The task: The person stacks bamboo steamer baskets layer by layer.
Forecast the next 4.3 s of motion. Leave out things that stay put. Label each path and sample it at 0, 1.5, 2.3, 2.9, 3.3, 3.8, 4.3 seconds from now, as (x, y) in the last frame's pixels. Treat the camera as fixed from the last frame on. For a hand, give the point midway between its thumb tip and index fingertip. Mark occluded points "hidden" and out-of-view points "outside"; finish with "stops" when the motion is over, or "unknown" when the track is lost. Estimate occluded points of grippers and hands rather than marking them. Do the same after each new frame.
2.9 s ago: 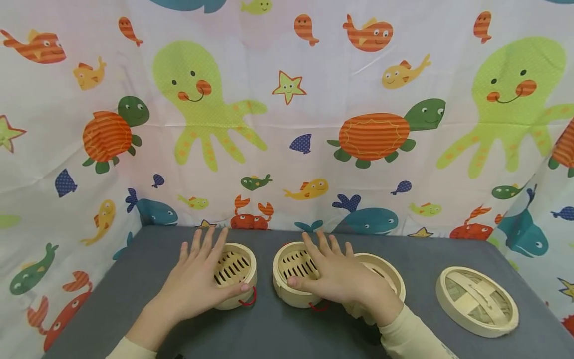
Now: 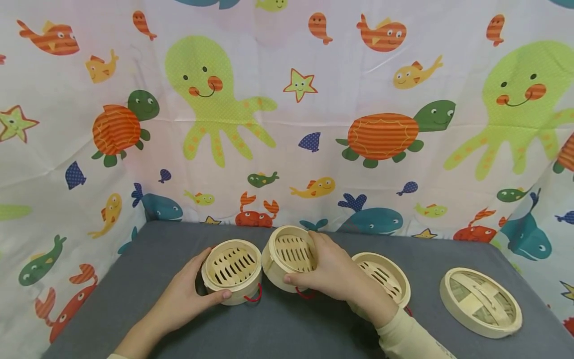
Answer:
bamboo steamer basket with red handles: (291, 258) (251, 251) (229, 257) stops
right hand: (295, 254) (253, 243) (236, 251) (236, 250) (234, 249) (233, 250) (239, 248)

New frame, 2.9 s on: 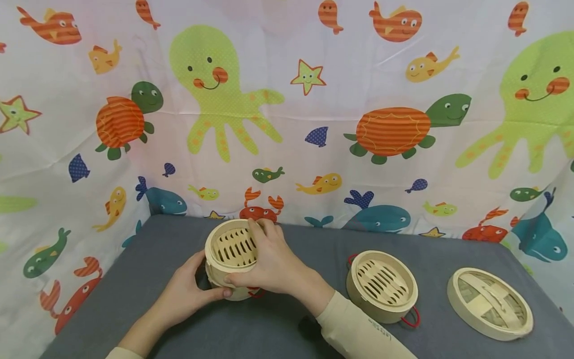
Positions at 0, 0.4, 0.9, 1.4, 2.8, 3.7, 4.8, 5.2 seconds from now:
right hand: (240, 247) (238, 245) (237, 247) (244, 245) (297, 251) (347, 259) (394, 277) (394, 277)

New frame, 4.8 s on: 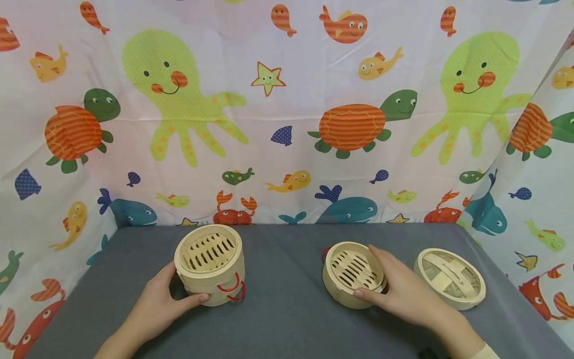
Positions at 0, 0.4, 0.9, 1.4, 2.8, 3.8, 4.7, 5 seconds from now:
bamboo steamer basket with red handles: (353, 274) (353, 274) (353, 274) (346, 271) (288, 238) (257, 230) (231, 232) (223, 234)
right hand: (362, 264) (363, 264) (360, 264) (351, 258) (292, 229) (262, 220) (235, 216) (229, 215)

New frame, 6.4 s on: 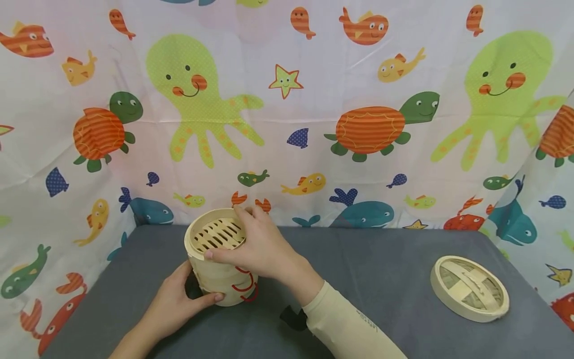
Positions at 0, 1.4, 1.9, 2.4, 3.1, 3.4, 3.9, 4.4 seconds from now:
right hand: (223, 227) (235, 221) (259, 224) (275, 225) (289, 235) (305, 237) (326, 242) (349, 245)

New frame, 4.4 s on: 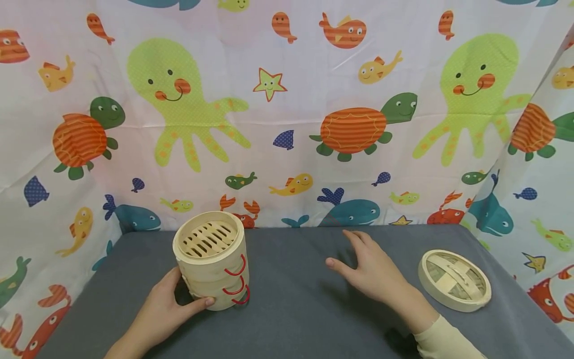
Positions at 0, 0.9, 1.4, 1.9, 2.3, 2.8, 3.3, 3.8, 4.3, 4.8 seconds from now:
woven bamboo steamer lid: (455, 279) (455, 279) (455, 279) (455, 279) (455, 279) (453, 277) (451, 276) (444, 266) (409, 247) (383, 236)
right hand: (337, 243) (387, 249) (423, 255) (451, 266) (452, 274) (450, 275) (450, 272) (445, 262) (410, 245) (383, 234)

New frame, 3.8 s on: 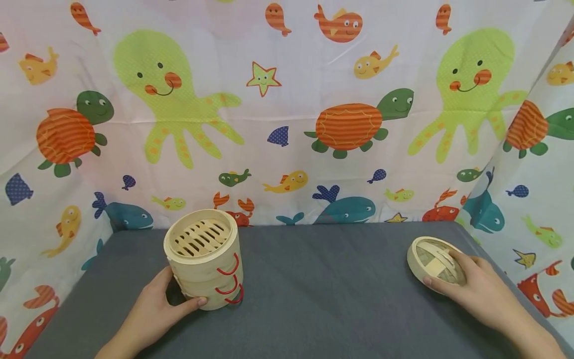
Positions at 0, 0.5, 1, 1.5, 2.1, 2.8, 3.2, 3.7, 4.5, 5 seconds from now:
woven bamboo steamer lid: (439, 264) (405, 245) (379, 234) (350, 228) (312, 222) (276, 222) (258, 224) (239, 230) (212, 228) (204, 228)
right hand: (440, 259) (406, 242) (378, 232) (351, 228) (314, 224) (278, 225) (260, 226) (243, 230) (218, 229) (208, 227)

